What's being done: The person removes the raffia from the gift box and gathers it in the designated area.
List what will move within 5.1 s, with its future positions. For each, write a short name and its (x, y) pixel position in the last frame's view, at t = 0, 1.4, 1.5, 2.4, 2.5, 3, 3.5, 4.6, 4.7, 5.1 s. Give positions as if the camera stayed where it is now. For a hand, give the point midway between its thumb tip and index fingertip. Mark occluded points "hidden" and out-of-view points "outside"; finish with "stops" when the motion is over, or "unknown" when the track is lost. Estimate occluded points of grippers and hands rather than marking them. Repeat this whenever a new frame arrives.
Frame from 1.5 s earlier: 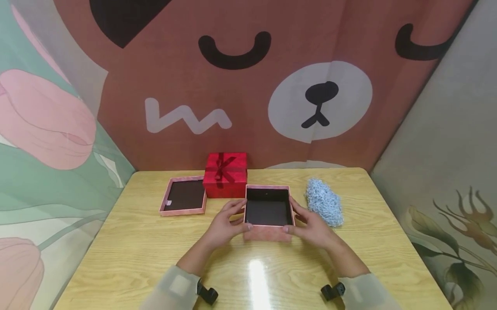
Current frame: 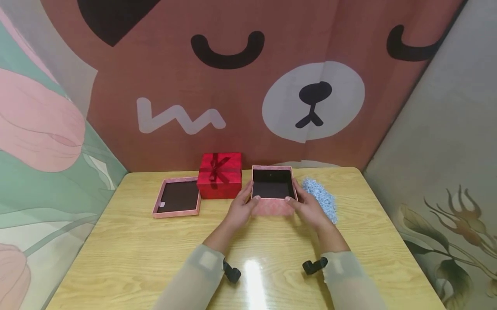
pink open gift box: (273, 190) (274, 173) stops
left hand: (258, 188) (261, 171) (261, 171) (256, 169) (256, 169) (244, 170) (220, 167) (202, 175) stops
right hand: (292, 187) (292, 171) (292, 171) (291, 166) (288, 167) (265, 170) (250, 176) (239, 178) stops

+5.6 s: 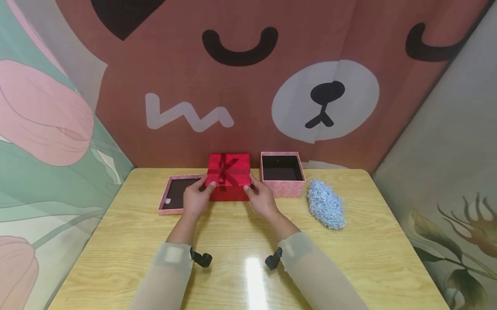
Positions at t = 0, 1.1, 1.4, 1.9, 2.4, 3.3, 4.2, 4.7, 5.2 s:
red gift box base: (229, 194) (232, 208) (233, 215) (235, 229) (239, 240) (253, 237) (256, 232) stops
red box lid with ribbon bow: (228, 171) (232, 182) (233, 188) (236, 199) (240, 209) (255, 208) (256, 204) (255, 194) (250, 190)
left hand: (212, 179) (216, 194) (216, 201) (217, 213) (220, 222) (236, 223) (238, 218) (234, 208) (227, 208)
right hand: (249, 179) (254, 193) (256, 199) (260, 212) (264, 224) (279, 223) (282, 218) (283, 210) (280, 208)

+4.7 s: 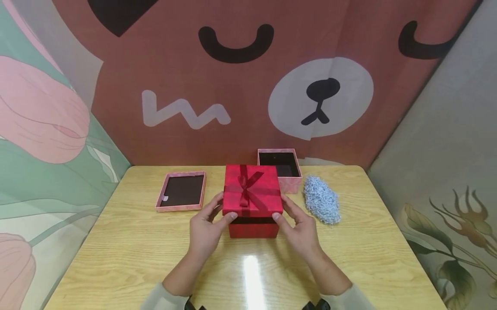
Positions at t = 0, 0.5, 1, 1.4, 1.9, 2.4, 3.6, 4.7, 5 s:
red box lid with ribbon bow: (252, 190) (247, 186) (247, 187) (238, 190) (225, 197) (205, 204) (175, 229) (173, 241) (172, 241)
left hand: (232, 204) (225, 204) (223, 202) (214, 202) (199, 204) (179, 214) (151, 241) (151, 252) (151, 253)
right hand: (280, 205) (277, 204) (278, 197) (272, 198) (254, 206) (236, 219) (202, 239) (196, 250) (195, 250)

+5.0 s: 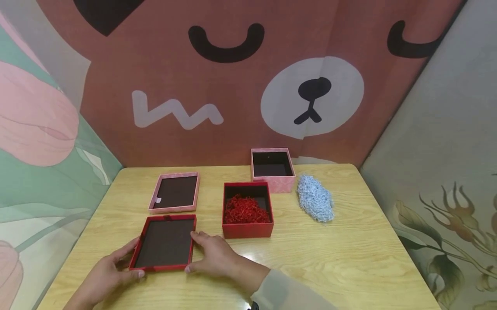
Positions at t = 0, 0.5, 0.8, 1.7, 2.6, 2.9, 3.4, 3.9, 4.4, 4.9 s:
red raffia bunch: (245, 210) (245, 210) (245, 210) (245, 210) (245, 210) (245, 210) (245, 210) (245, 210) (232, 206) (228, 209)
left hand: (144, 255) (144, 256) (144, 256) (158, 237) (196, 225) (207, 221) (223, 215) (232, 213) stops
right hand: (189, 251) (190, 250) (190, 249) (198, 238) (221, 220) (229, 211) (236, 205) (236, 203) (234, 203) (231, 209)

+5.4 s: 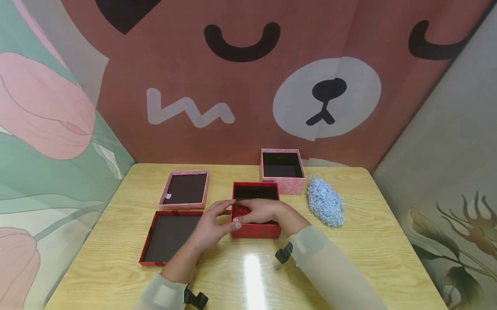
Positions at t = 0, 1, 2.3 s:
red raffia bunch: (242, 211) (244, 214) (255, 208)
right hand: (237, 212) (239, 223) (245, 205)

